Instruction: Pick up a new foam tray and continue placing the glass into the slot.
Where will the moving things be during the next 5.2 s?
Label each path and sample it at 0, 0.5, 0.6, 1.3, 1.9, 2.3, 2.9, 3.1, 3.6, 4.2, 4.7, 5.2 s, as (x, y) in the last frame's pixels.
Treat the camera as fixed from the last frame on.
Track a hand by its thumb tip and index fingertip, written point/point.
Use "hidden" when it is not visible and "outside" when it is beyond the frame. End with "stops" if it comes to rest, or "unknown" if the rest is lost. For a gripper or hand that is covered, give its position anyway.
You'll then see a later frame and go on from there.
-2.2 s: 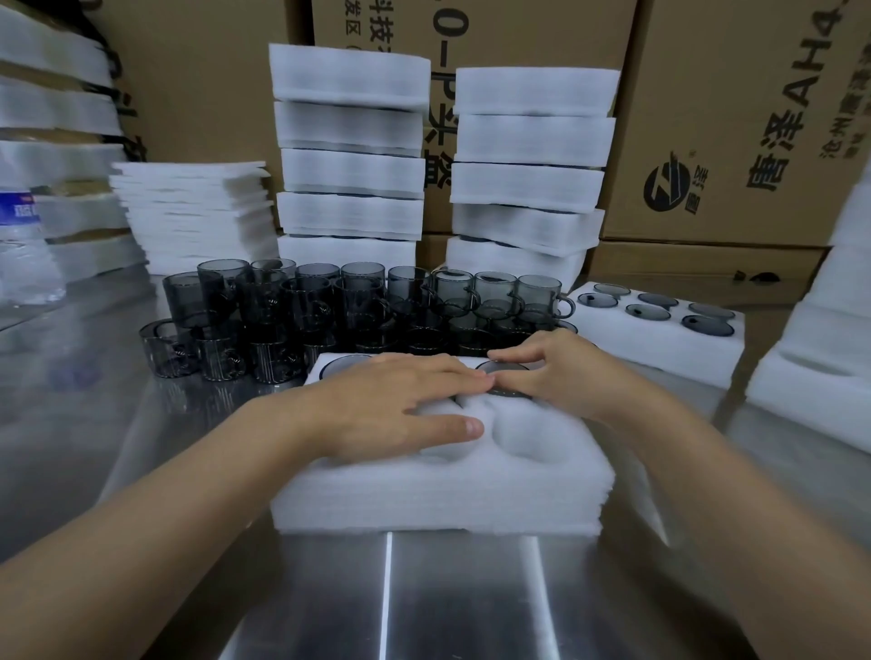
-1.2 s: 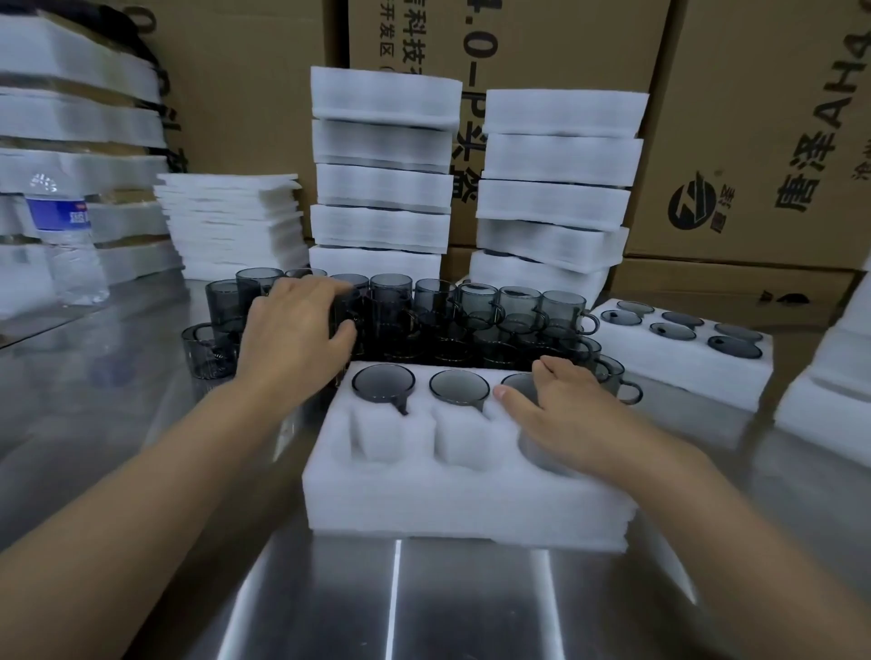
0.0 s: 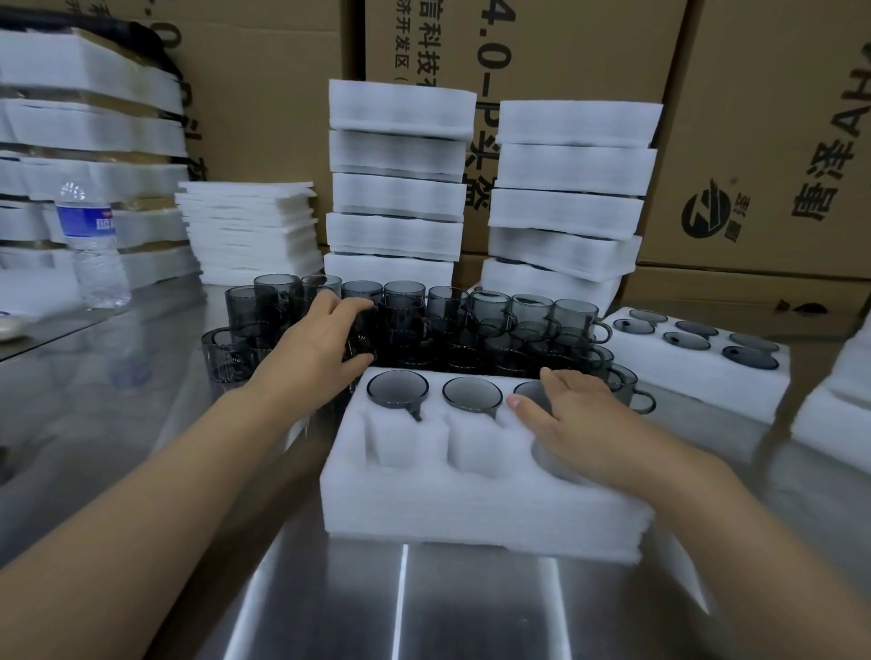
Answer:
smoky glass mug: (352, 336) (415, 310) (427, 317) (459, 331) (472, 327) (463, 334) (433, 348) (436, 351) (398, 410) (382, 428) (380, 432) (385, 444)
left hand: (370, 351)/(369, 293) (432, 347)/(431, 289) (438, 357)/(441, 300) (399, 362)/(437, 339) (420, 335)/(418, 324) (408, 326)/(416, 308) (396, 324)/(414, 293) (410, 322)/(419, 300) (365, 380)/(377, 369) (359, 392)/(372, 402) (367, 418)/(376, 390) (352, 456)/(382, 369)
right hand: (512, 397)/(540, 365) (510, 396)/(539, 363) (510, 395)/(537, 362) (451, 358)/(456, 265) (438, 362)/(478, 287) (430, 366)/(471, 298) (421, 388)/(439, 305) (411, 387)/(444, 317) (370, 452)/(379, 360) (384, 440)/(367, 382) (374, 450)/(363, 377) (386, 432)/(376, 415)

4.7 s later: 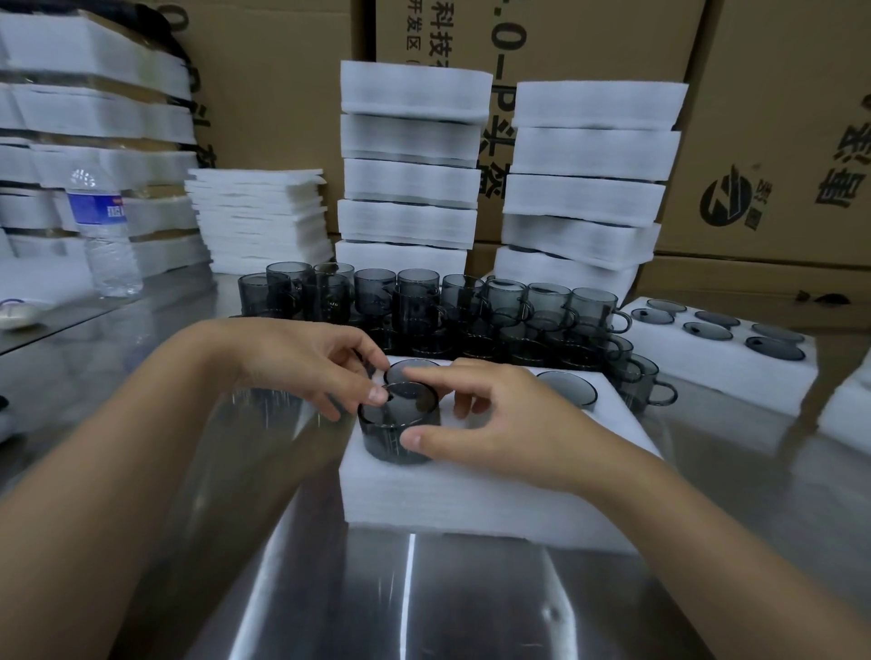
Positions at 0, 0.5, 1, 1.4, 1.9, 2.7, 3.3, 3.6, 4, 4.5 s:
smoky glass mug: hidden hidden hidden hidden (422, 331) (454, 345) (485, 322) (484, 322) (493, 321) (499, 319)
left hand: (387, 407)/(393, 379) (372, 445)/(398, 358) (380, 444)/(403, 359) (448, 331)/(438, 254) (439, 348)/(428, 269) (474, 370)/(472, 336) (453, 379)/(482, 351) (451, 374)/(475, 271) (444, 358)/(435, 358) (449, 345)/(439, 337)
right hand: (396, 440)/(383, 366) (408, 422)/(395, 404) (414, 433)/(399, 409) (412, 431)/(400, 409) (413, 427)/(401, 405) (509, 309)/(508, 326) (509, 302)/(496, 320) (507, 306)/(492, 323) (511, 325)/(503, 321) (514, 332)/(503, 324)

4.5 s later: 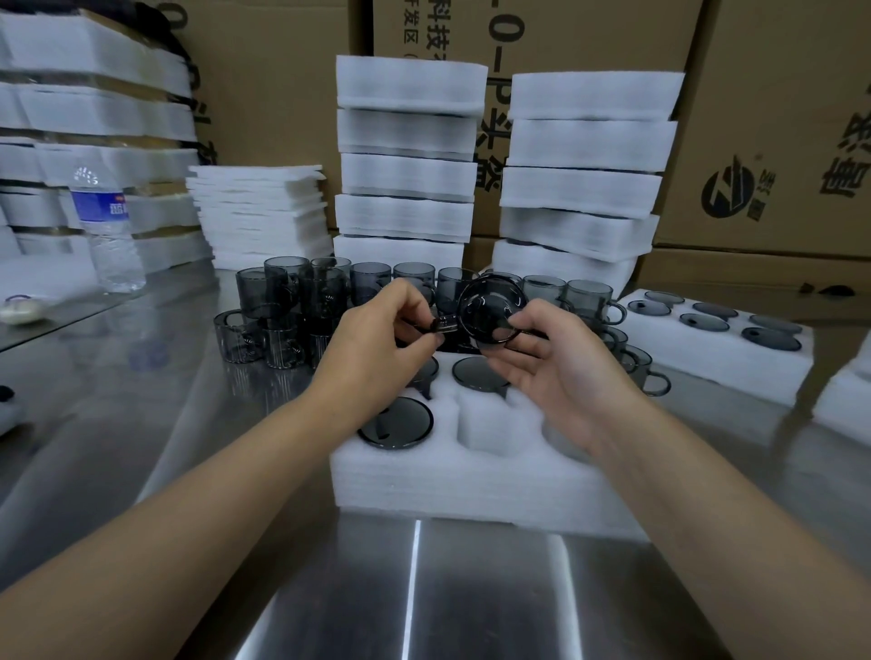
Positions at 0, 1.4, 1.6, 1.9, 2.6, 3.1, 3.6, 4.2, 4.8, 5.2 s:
smoky glass mug: (489, 309) (468, 333) (476, 334) (482, 339) (495, 401) (493, 413) (492, 417) (490, 428) stops
left hand: (440, 336)/(429, 327) (421, 321)/(420, 318) (433, 315)/(432, 303) (442, 328)/(446, 317) (467, 366)/(465, 364) (466, 384)/(465, 380) (454, 359)/(488, 361) (489, 418)/(500, 368) (484, 432)/(495, 386) (354, 305)/(339, 259)
right hand: (504, 322)/(493, 314) (433, 365)/(453, 283) (430, 357)/(451, 294) (459, 362)/(454, 309) (484, 449)/(472, 372) (489, 358)/(472, 358) (466, 364)/(469, 358) (459, 385)/(461, 377) (454, 407)/(455, 399) (456, 402)/(461, 404)

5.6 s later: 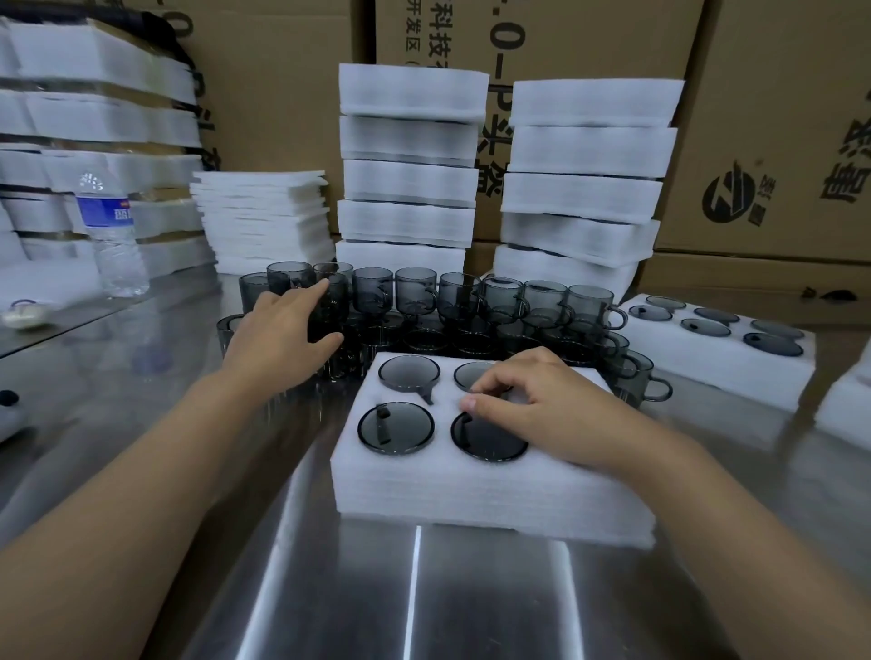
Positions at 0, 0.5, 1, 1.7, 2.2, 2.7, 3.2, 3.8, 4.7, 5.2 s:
smoky glass mug: (328, 350) (328, 348) (332, 340) (486, 289) (506, 320) (506, 328) (497, 337) (488, 351) (505, 340) (597, 414)
left hand: (340, 329)/(321, 271) (346, 325)/(344, 289) (341, 310)/(349, 279) (436, 297)/(440, 263) (459, 329)/(474, 292) (461, 322)/(476, 305) (455, 324)/(470, 314) (454, 322)/(468, 304) (469, 310)/(475, 269) (471, 315)/(487, 302)
right hand: (457, 404)/(464, 411) (459, 404)/(465, 413) (458, 402)/(464, 412) (493, 325)/(494, 317) (486, 350)/(507, 305) (477, 363)/(503, 291) (466, 377)/(504, 310) (462, 391)/(482, 316) (484, 382)/(490, 298) (632, 444)/(564, 373)

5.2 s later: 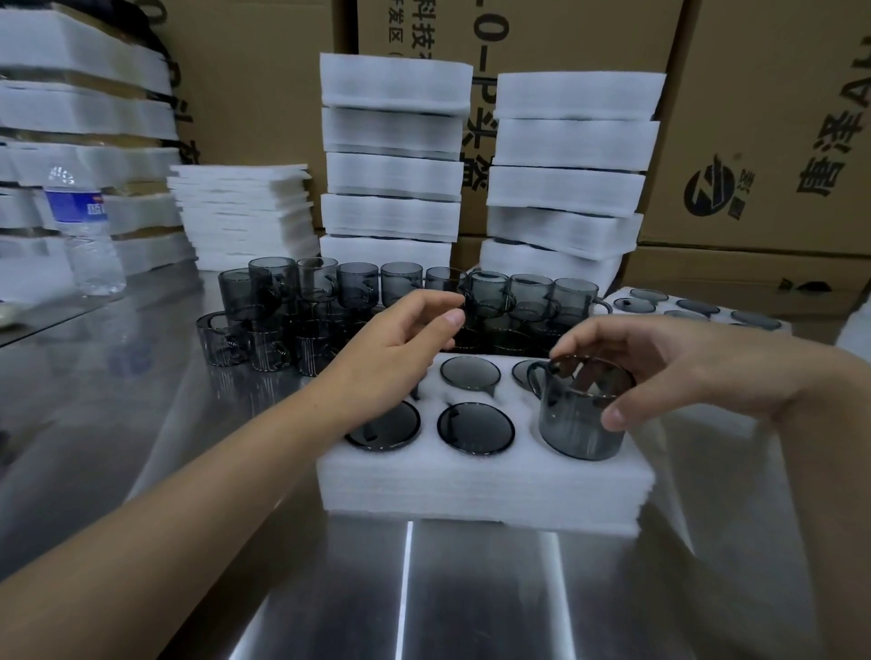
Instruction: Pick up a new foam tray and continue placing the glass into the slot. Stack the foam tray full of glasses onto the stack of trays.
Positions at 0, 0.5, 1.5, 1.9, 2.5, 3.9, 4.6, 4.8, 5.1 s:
white foam tray: (478, 444) (478, 444) (478, 444) (478, 444) (478, 444) (658, 233) (683, 265) (686, 275) (698, 279)
smoky glass mug: (384, 426) (384, 426) (384, 426) (384, 426) (384, 426) (571, 200) (646, 232) (649, 244) (656, 247)
smoky glass mug: (475, 429) (475, 429) (475, 429) (475, 429) (475, 429) (663, 222) (702, 252) (705, 265) (718, 268)
smoky glass mug: (582, 406) (575, 411) (569, 433) (570, 440) (563, 437) (757, 245) (758, 271) (764, 284) (778, 288)
left hand: (457, 308)/(472, 296) (459, 313)/(478, 309) (467, 342)/(485, 343) (462, 345)/(475, 356) (451, 336)/(461, 351) (547, 249)/(562, 221) (619, 254)/(630, 244) (626, 266)/(641, 256) (627, 272)/(645, 261)
right hand: (617, 434)/(550, 365) (605, 448)/(538, 379) (482, 349)/(461, 322) (452, 386)/(447, 349) (489, 353)/(465, 351) (761, 313)/(767, 270) (779, 291)/(756, 269) (790, 306)/(777, 289) (812, 306)/(797, 295)

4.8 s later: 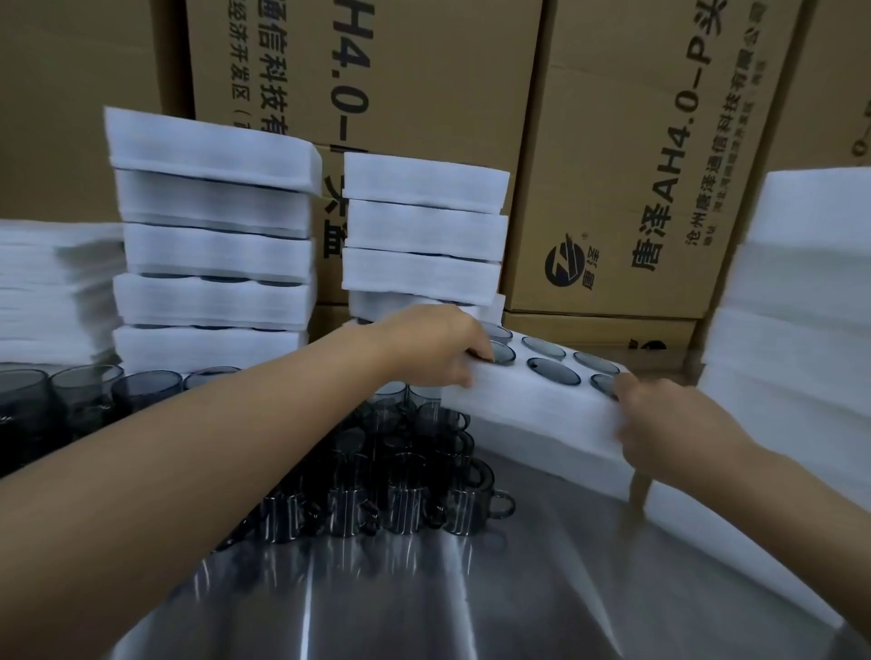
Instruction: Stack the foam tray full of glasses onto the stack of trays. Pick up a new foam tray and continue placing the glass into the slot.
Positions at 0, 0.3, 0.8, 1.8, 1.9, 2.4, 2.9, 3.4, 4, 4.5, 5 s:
white foam tray: (536, 381) (546, 387) (549, 385) (556, 380) (557, 378) (569, 388) stops
smoky glass mug: (497, 352) (503, 358) (505, 352) (510, 355) (510, 352) (521, 363) stops
white foam tray: (821, 208) (821, 208) (821, 208) (821, 208) (821, 208) outside (869, 213) (471, 451) outside outside outside
left hand: (475, 376)/(491, 361) (478, 381)/(496, 365) (483, 366)/(497, 354) (478, 383)/(493, 372) (491, 387)/(508, 370) (471, 496)/(505, 487) (390, 540)/(427, 540) (49, 465)/(128, 456) (52, 567)/(142, 506) (164, 658)/(220, 593) (173, 584)/(200, 588)
right hand: (630, 416)/(617, 396) (647, 421)/(633, 407) (641, 416)/(618, 396) (608, 423)/(609, 379) (608, 429)/(596, 388) (849, 205)/(824, 136) outside/(832, 143) (579, 572)/(427, 508) (493, 647)/outside (484, 445)/(445, 436) (470, 506)/(459, 496)

